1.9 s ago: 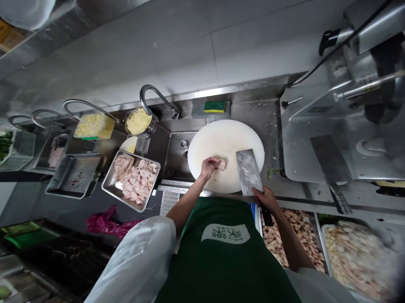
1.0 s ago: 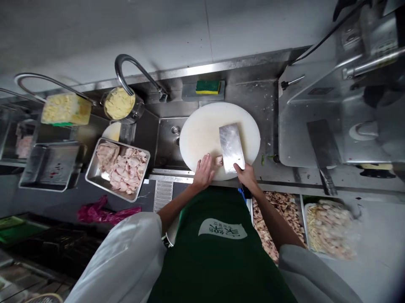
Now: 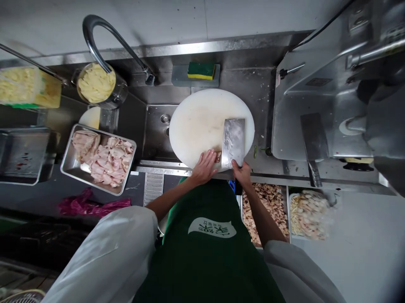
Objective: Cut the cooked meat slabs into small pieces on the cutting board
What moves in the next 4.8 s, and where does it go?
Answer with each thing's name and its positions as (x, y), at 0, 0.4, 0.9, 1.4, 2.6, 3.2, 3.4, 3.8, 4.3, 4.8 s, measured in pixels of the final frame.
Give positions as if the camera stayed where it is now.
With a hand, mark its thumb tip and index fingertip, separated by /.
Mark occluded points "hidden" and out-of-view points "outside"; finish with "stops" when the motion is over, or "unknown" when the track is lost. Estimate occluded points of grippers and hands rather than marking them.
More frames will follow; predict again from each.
steel cleaver: (234, 144) (231, 143) (231, 153) (230, 160) (227, 159) (222, 158) (219, 154) (234, 146) (232, 151) (231, 155)
left hand: (217, 169)/(216, 153) (221, 173)/(220, 155) (221, 173)/(220, 155) (221, 174)/(219, 155) (218, 178)/(218, 159) (214, 175)/(218, 161) (213, 168)/(219, 164) (207, 164)/(212, 156) (219, 176)/(221, 159) (219, 177)/(221, 159)
right hand: (232, 161)/(232, 161) (231, 160)/(232, 160) (233, 171)/(236, 174) (234, 175)/(238, 178) (234, 175)/(239, 176) (228, 175)/(234, 176) (226, 172)/(232, 174) (235, 163)/(237, 167) unknown

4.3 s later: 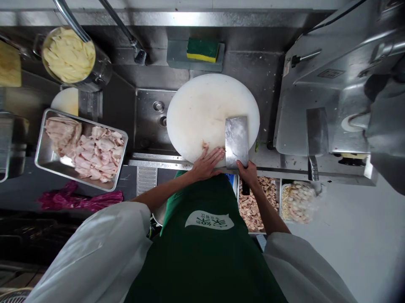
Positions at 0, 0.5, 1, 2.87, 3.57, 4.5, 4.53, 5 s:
steel cleaver: (236, 144) (234, 149) (234, 160) (237, 138) (232, 147) (226, 139) (226, 138) (218, 111)
small piece of cooked meat: (220, 153) (219, 154) (219, 156) (219, 152) hidden (214, 153) (214, 153) (212, 149)

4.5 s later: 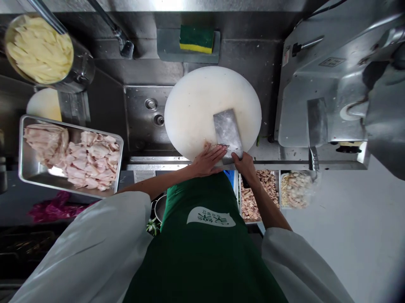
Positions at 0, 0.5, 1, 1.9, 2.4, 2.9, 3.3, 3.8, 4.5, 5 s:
steel cleaver: (228, 135) (219, 107) (227, 122) (239, 147) (236, 156) (233, 154) (232, 147) (235, 120) (244, 140) (240, 140)
right hand: (232, 153)/(235, 156) (224, 126)/(230, 130) unknown

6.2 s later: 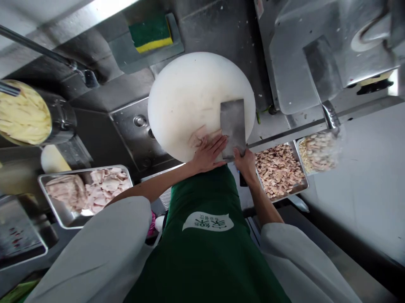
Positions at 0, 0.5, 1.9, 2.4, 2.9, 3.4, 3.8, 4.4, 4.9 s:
steel cleaver: (233, 129) (251, 104) (111, 185) (111, 183) (110, 181) (105, 182) (106, 184) (144, 159) (223, 124)
small piece of cooked meat: (214, 140) (200, 136) hidden hidden hidden hidden hidden hidden hidden
large cooked meat slab: (66, 191) (66, 191) (66, 191) (66, 191) (69, 191) (60, 197) (54, 201) (111, 171) (180, 135)
left hand: (226, 163)/(228, 141) (201, 145)/(192, 129) (85, 207)/(81, 197) (84, 218)/(73, 204) (62, 203)/(70, 202) (52, 208)/(63, 200) (54, 210)/(57, 206) unknown
right hand: (235, 148)/(238, 152) (252, 124)/(254, 131) (123, 195)/(135, 190) unknown

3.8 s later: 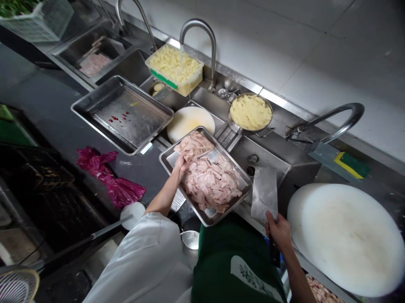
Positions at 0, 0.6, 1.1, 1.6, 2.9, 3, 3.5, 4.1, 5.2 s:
steel cleaver: (265, 195) (312, 219) (382, 267) (389, 259) (349, 236) (349, 235) (352, 229) (351, 232) (394, 285)
large cooked meat slab: (195, 146) (266, 188) (355, 240) hidden (355, 234) (355, 233) (351, 229) (351, 227) (359, 231)
right hand: (265, 211)/(269, 219) (313, 239)/(313, 249) (394, 301)/(386, 299) outside/(390, 299) (361, 277)/(351, 273) (363, 279)/(353, 273) (370, 278)/(358, 263) (366, 266)/(356, 255) outside

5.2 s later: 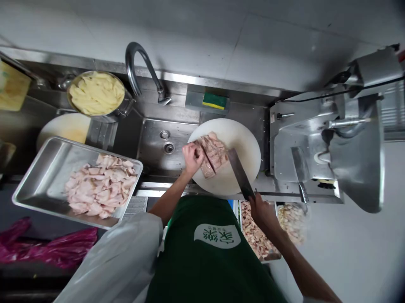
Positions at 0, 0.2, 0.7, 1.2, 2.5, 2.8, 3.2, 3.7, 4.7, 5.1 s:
steel cleaver: (241, 174) (224, 152) (216, 143) (218, 144) (237, 187) (224, 192) (221, 159) (228, 158) stops
large cooked meat slab: (212, 153) (212, 156) (210, 153) (211, 153) (218, 152) (218, 152) (225, 148) (234, 144) stops
strip of cooked meat: hidden hidden hidden hidden (192, 165) (194, 165) (197, 166) (205, 162) (213, 170) (213, 169)
left hand: (203, 150)/(200, 147) (218, 154)/(217, 150) (218, 152)/(217, 150) (218, 153)/(217, 150) (189, 156)/(179, 148) unknown
right hand: (250, 198)/(251, 200) (235, 173)/(237, 173) (230, 166)/(229, 163) (225, 161)/(224, 158) (254, 212)/(253, 213) (242, 208)/(241, 208) (232, 178)/(233, 178) (237, 176)/(237, 177) (241, 175)/(239, 176) (242, 178)/(240, 178)

